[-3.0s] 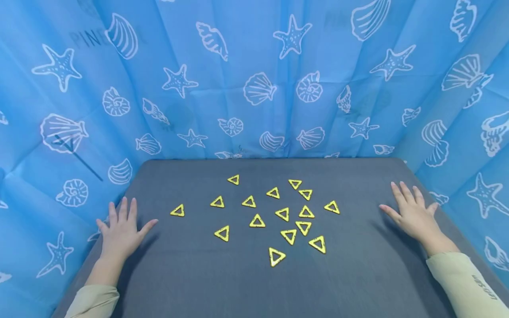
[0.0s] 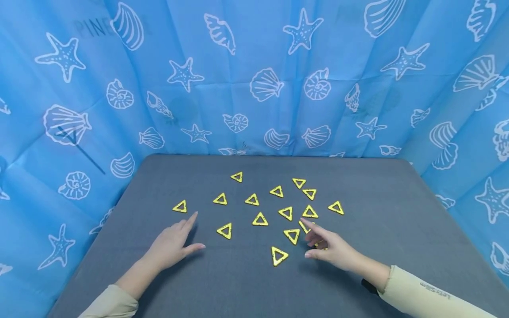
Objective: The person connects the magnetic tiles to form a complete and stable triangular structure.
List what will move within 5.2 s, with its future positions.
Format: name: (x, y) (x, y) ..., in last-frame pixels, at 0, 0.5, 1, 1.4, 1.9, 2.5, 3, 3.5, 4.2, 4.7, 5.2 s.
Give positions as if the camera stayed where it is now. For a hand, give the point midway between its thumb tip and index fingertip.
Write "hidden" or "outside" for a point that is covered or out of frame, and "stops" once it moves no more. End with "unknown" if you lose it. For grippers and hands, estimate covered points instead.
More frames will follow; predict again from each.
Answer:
yellow and red triangular magnetic tile: (278, 255) (278, 255) (278, 255) (278, 255) (278, 255) (278, 257) (276, 258) (276, 255) (268, 246) (258, 230) (248, 231)
left hand: (206, 229) (218, 232) (226, 232) (229, 233) (232, 233) stops
right hand: (307, 235) (293, 245) (283, 251) (281, 254) (279, 256) (279, 258) (279, 260) (278, 259) (268, 244) (259, 228) (250, 228)

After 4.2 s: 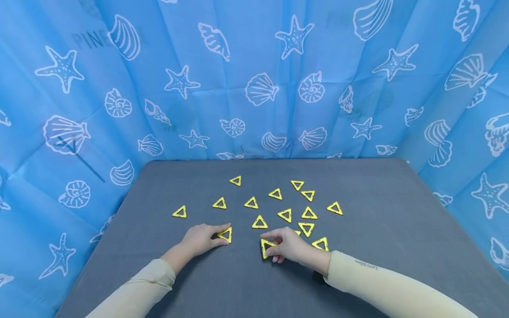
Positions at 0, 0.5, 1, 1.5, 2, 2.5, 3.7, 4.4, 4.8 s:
yellow and red triangular magnetic tile: (267, 248) (257, 232) (247, 234) (241, 232) (238, 233) (237, 232) (233, 228) (228, 226) (226, 228)
right hand: (267, 246) (258, 230) (249, 230) (243, 231) (241, 232) (240, 231) (240, 226) (238, 230) (237, 230)

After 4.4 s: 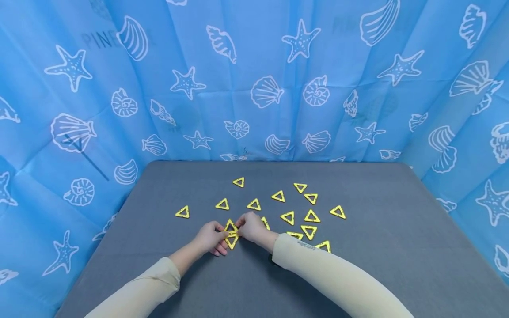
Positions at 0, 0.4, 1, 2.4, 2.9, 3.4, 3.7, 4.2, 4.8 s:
yellow and red triangular magnetic tile: (263, 223) (263, 223) (263, 223) (263, 223) (263, 225) (261, 226) (257, 225) (249, 229) (244, 231)
right hand: (241, 231) (239, 232) (255, 223) (268, 223) (268, 227) (265, 228) (260, 224) (252, 228) (247, 232)

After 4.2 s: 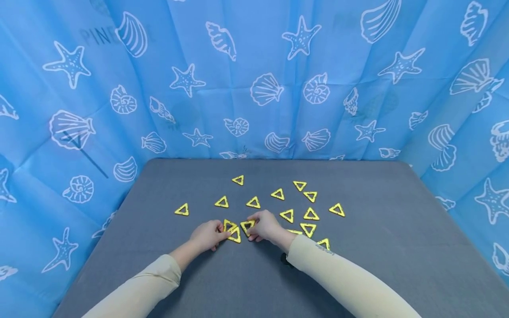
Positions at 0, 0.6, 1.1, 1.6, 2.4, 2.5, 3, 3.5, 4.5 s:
yellow and red triangular magnetic tile: (248, 227) (244, 228) (243, 228) (242, 224) (239, 224) stops
right hand: (251, 226) (246, 229) (244, 229) (246, 225) (244, 226) stops

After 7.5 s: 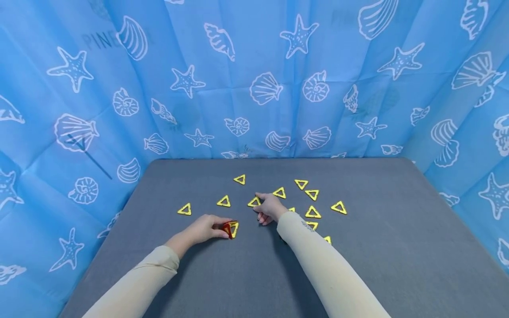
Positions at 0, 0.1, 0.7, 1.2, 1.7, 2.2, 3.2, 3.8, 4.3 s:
yellow and red triangular magnetic tile: (254, 202) (255, 203) (253, 210) (253, 220) (248, 226) (244, 227) (242, 226) stops
right hand: (259, 200) (259, 201) (257, 211) (254, 218) (250, 224) (246, 226) (244, 227) stops

